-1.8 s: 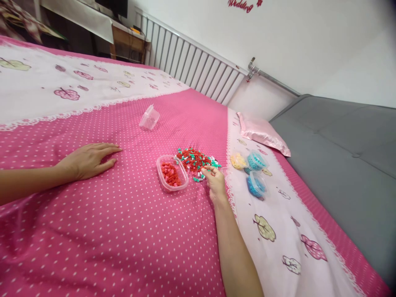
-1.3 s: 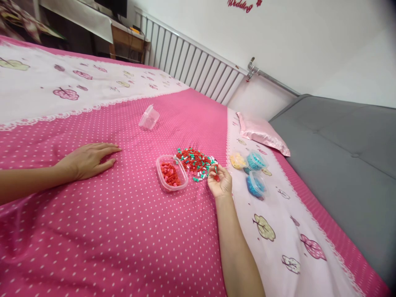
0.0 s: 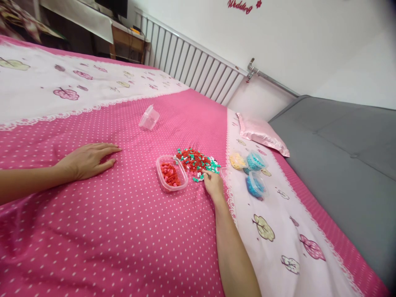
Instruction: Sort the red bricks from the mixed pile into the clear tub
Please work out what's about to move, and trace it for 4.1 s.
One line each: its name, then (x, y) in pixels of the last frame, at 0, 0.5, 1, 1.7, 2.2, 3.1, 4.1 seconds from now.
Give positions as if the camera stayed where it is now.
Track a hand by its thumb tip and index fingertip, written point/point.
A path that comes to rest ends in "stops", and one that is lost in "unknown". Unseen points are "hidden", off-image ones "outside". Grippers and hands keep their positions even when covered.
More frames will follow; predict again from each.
right hand: (206, 174)/(201, 171) (205, 177)/(203, 173) (205, 173)/(204, 173) (220, 169)/(218, 165) (216, 164)/(213, 164) (204, 175)/(202, 171) (205, 173)/(203, 173)

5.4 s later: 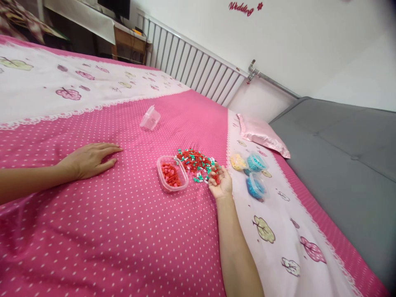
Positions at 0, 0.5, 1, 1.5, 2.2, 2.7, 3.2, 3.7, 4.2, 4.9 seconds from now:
handful of red bricks: (217, 177) hidden hidden hidden (216, 179) (213, 176) (206, 176) (198, 174) hidden hidden
right hand: (221, 167)/(217, 165) (210, 167)/(208, 168) (203, 176)/(200, 170) (202, 175)/(202, 176) (213, 166)/(215, 170) (220, 169)/(219, 166) (217, 168)/(212, 163) (211, 164)/(204, 161) (207, 156)/(191, 156) (199, 157)/(202, 156)

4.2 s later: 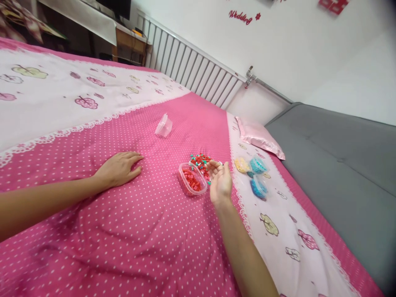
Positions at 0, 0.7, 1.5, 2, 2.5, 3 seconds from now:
left hand: (142, 167)/(144, 158) (144, 165)/(144, 156) (189, 144)/(188, 145) stops
right hand: (227, 163)/(214, 163) (215, 162)/(217, 161) (219, 171)/(219, 168) (206, 173)/(209, 171) (204, 176)/(209, 171) (222, 165)/(225, 164)

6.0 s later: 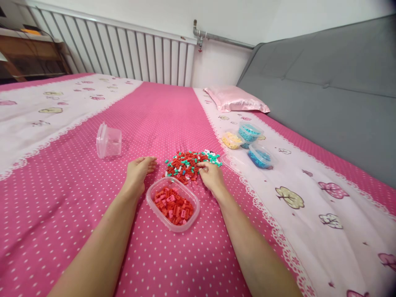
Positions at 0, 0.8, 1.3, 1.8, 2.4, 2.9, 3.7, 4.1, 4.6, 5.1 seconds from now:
right hand: (201, 169)/(196, 166) (199, 166)/(197, 168) (214, 159)/(213, 158) (207, 159)/(206, 158) (192, 169)/(196, 172) (200, 159)/(198, 165) (204, 161)/(201, 161) (207, 157)/(208, 163) (195, 167)/(195, 167) (193, 169)/(196, 168)

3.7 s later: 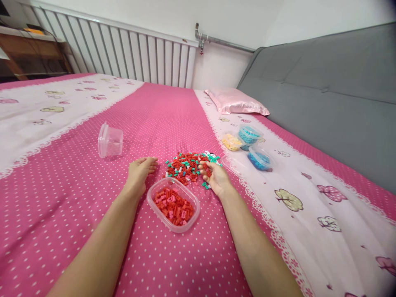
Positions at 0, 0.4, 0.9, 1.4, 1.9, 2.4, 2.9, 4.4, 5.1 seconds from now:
right hand: (204, 162)/(202, 162) (208, 158)/(208, 165) (195, 168)/(196, 168) (194, 170)/(196, 169) (194, 171)/(197, 170) (194, 171)/(196, 169) (195, 170)/(196, 170) (194, 171)/(195, 171) (198, 168)/(195, 172)

